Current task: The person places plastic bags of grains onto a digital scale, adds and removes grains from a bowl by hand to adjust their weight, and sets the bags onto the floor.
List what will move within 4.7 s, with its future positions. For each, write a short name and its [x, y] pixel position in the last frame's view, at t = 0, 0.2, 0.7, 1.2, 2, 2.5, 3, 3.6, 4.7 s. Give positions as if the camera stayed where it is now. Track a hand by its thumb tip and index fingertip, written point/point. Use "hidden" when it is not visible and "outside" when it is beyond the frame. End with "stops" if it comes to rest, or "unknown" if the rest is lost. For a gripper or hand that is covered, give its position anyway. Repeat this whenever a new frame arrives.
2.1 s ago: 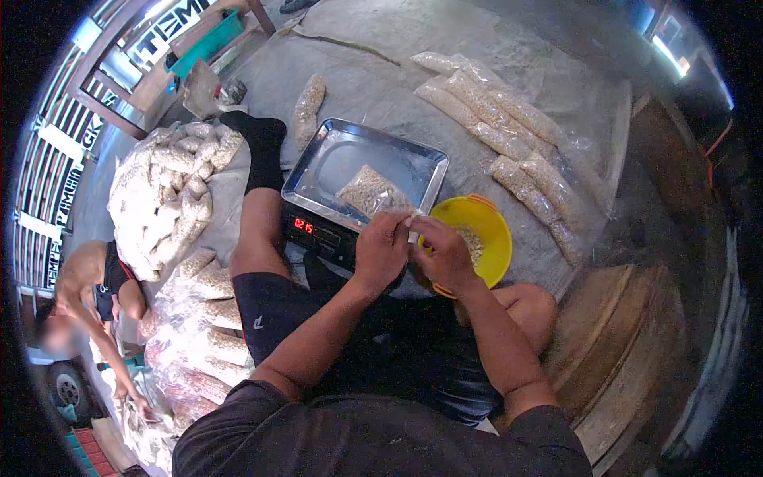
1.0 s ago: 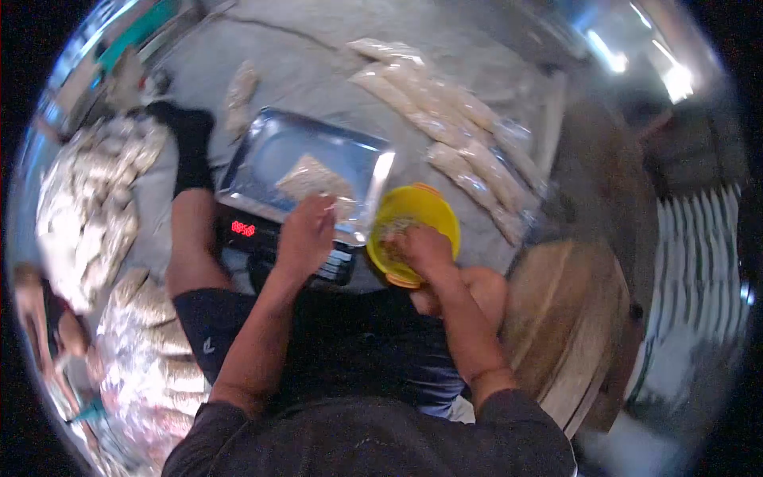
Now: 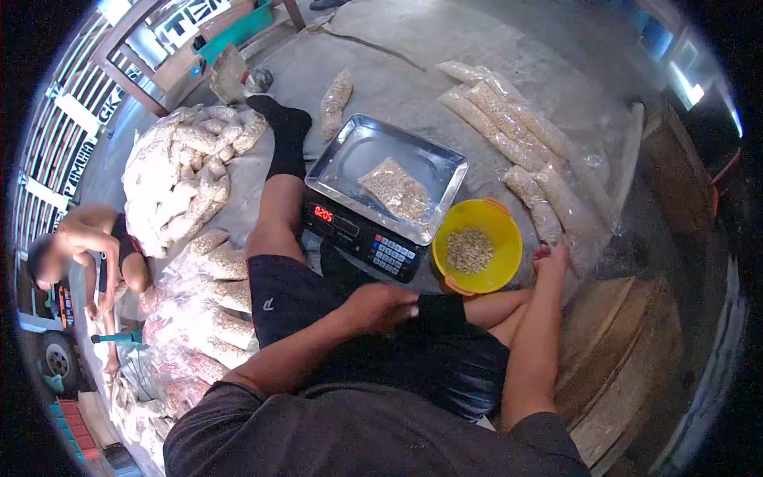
short clear bag of grains: [397, 191] [397, 191] [397, 191] [397, 191] [397, 191] [397, 191] [397, 191] [342, 179] hidden
short clear bag of grains: [545, 219] [545, 219] [545, 219] [545, 219] [545, 219] [545, 219] [544, 235] [507, 232] [399, 186]
left hand: [408, 310]/[414, 292] [416, 236]/[430, 206] [400, 317]/[401, 301] [402, 311]/[405, 294] [396, 314]/[401, 295] [404, 306]/[406, 289] [418, 292]/[427, 274] [286, 169]/[285, 159] [340, 270]/[329, 247]
right hand: [556, 241]/[550, 243] [555, 232]/[551, 232] [473, 235]/[480, 224] [476, 243]/[477, 243] [472, 214]/[460, 217] [561, 235]/[568, 241] [542, 253]/[541, 264] [529, 183]/[534, 181] [462, 242]/[475, 229]

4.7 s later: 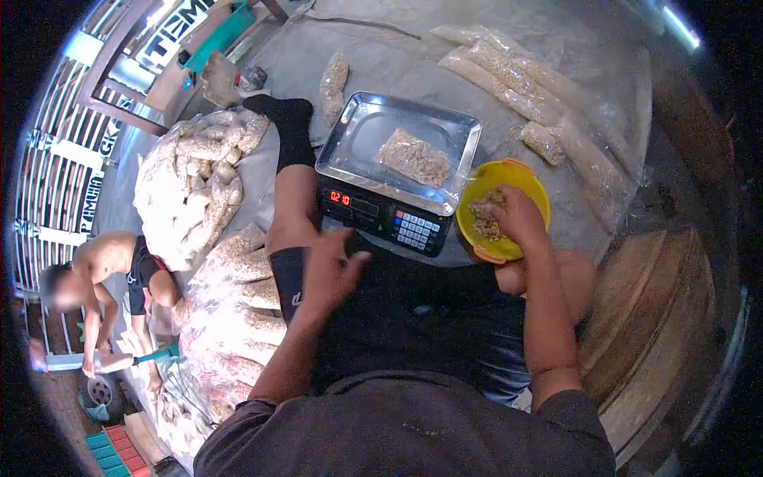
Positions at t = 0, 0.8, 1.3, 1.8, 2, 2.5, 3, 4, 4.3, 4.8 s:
short clear bag of grains: [415, 157] [415, 157] [415, 157] [401, 153] [351, 176] hidden hidden hidden hidden hidden
short clear bag of grains: [542, 143] [542, 143] [542, 157] [568, 221] [459, 143] [411, 160] stops
short clear bag of grains: hidden hidden hidden hidden hidden hidden [605, 212] [597, 215] [553, 177] [544, 168]
left hand: [362, 254]/[348, 232] [470, 212]/[474, 181] [452, 247]/[456, 234] [429, 184]/[432, 174] [312, 181]/[303, 174] [218, 292]/[219, 288] [292, 264]/[266, 253] [452, 200]/[455, 177] [448, 326]/[455, 308] [471, 255]/[468, 243]
right hand: [487, 208]/[498, 193] [572, 164]/[572, 166] [566, 178]/[562, 183] [567, 143]/[571, 147] [497, 148]/[502, 147] [558, 178]/[565, 179] [609, 219]/[615, 219] [627, 179]/[628, 189] [582, 194]/[589, 195] [474, 222]/[477, 221]

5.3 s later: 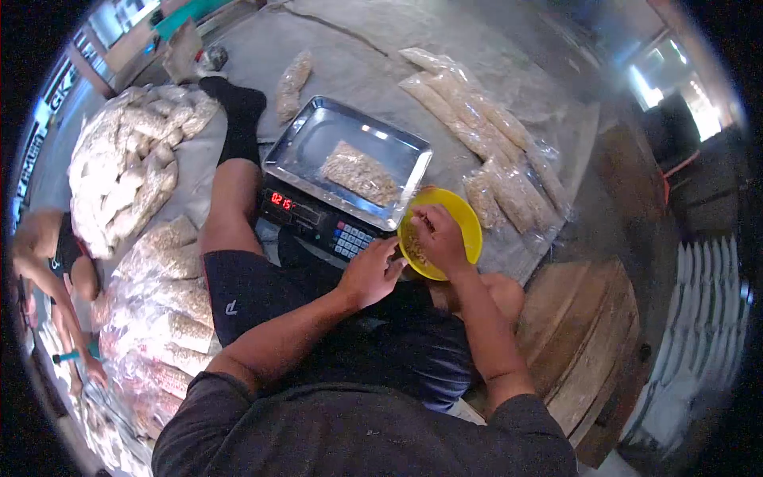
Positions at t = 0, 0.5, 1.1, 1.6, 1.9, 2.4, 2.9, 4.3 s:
short clear bag of grains: [359, 174] [355, 171] [357, 169] [358, 169] [361, 173] [361, 173] [344, 165] hidden
short clear bag of grains: [482, 199] [482, 199] [482, 199] [482, 199] [482, 199] [514, 203] [513, 219] [358, 188]
left hand: [403, 263]/[397, 242] [394, 208]/[393, 188] [366, 189]/[371, 177] [377, 204]/[378, 198] [387, 310]/[388, 296] [399, 264]/[401, 247] [372, 197]/[375, 187] [409, 303]/[413, 286]
right hand: [418, 220]/[418, 209] [408, 215]/[396, 198] [388, 210]/[401, 211] [438, 226]/[443, 229] [505, 221]/[511, 225] [534, 194]/[538, 201] [542, 198]/[544, 207] [424, 236]/[426, 224]

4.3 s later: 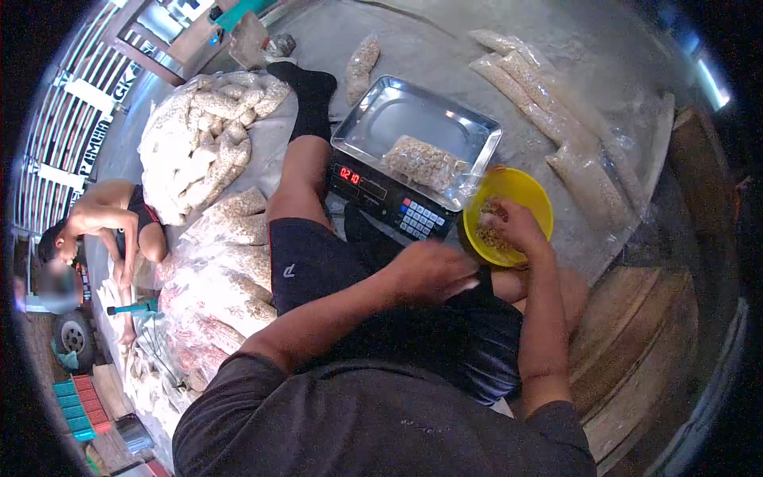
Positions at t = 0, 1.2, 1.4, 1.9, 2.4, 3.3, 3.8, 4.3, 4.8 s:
long clear bag of grains: [589, 191] [589, 191] [574, 178] [586, 213] [540, 140] [548, 155] stops
left hand: [462, 286]/[469, 268] [458, 324]/[453, 304] [454, 322]/[457, 307] [474, 273]/[477, 253] [427, 310]/[436, 289] [451, 198]/[453, 183] [482, 245]/[479, 246] [482, 239]/[476, 254] [420, 182]/[431, 162]
right hand: [489, 219]/[493, 206] [605, 221]/[607, 221] [603, 205]/[602, 206] [649, 151]/[653, 159] [595, 182]/[597, 185] [455, 210]/[452, 191] [461, 218]/[466, 214] [455, 215]/[467, 207] [441, 196]/[453, 190]

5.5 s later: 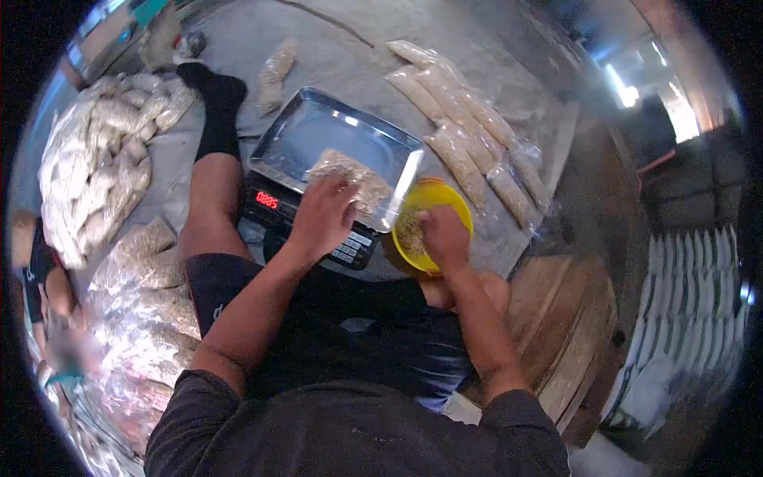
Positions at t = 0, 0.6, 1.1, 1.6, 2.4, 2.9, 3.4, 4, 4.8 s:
short clear bag of grains: [351, 181] [349, 181] [349, 181] [341, 177] [170, 406] hidden hidden hidden hidden
long clear bag of grains: [459, 166] [459, 166] [459, 166] [460, 167] [473, 173] [461, 164] [570, 142] [345, 154] [345, 157]
left hand: [353, 205]/[358, 187] [395, 313]/[385, 298] [398, 303]/[387, 291] [391, 220]/[401, 202] [134, 387]/[139, 379] [135, 349]/[128, 342] [223, 231]/[198, 207] [230, 223]/[206, 208] [409, 329]/[404, 315]
right hand: [428, 217]/[433, 221] [428, 214]/[431, 206] [470, 196]/[474, 190] [487, 198]/[497, 201] [492, 196]/[486, 198] [499, 194]/[496, 197] [589, 117]/[576, 123] [410, 190]/[412, 195] [443, 214]/[446, 201]

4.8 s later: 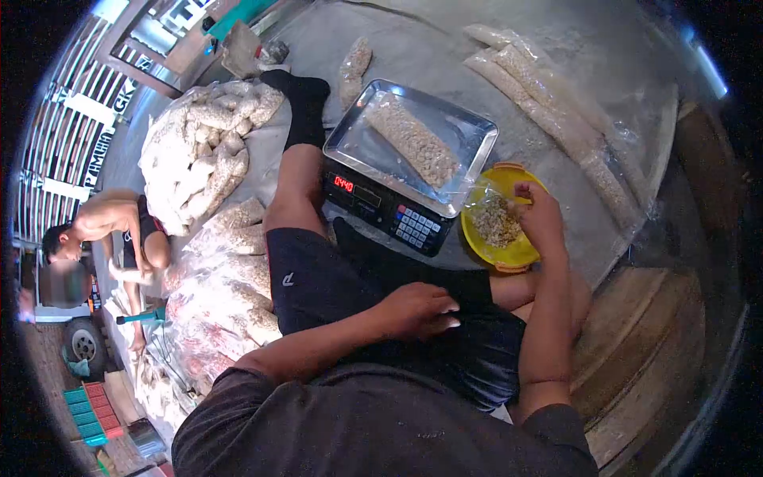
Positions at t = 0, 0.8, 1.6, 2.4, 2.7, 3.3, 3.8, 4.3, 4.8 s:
long clear bag of grains: [557, 128] [557, 128] [557, 128] [557, 128] [557, 128] [558, 130] [550, 135] [554, 165] [554, 176]
left hand: [452, 323]/[452, 307] [480, 289]/[479, 273] [469, 208]/[470, 200] [444, 195]/[443, 184] [450, 200]/[451, 186] [430, 311]/[420, 304] [462, 290]/[442, 306] [450, 308]/[439, 310] [451, 303]/[441, 311]
right hand: [514, 202]/[519, 187] [506, 211]/[507, 208] [495, 209]/[496, 213] [469, 162]/[457, 168] [492, 178]/[490, 190] [589, 159]/[605, 171] [586, 182]/[587, 188] [596, 213]/[602, 219] [584, 222]/[590, 234]

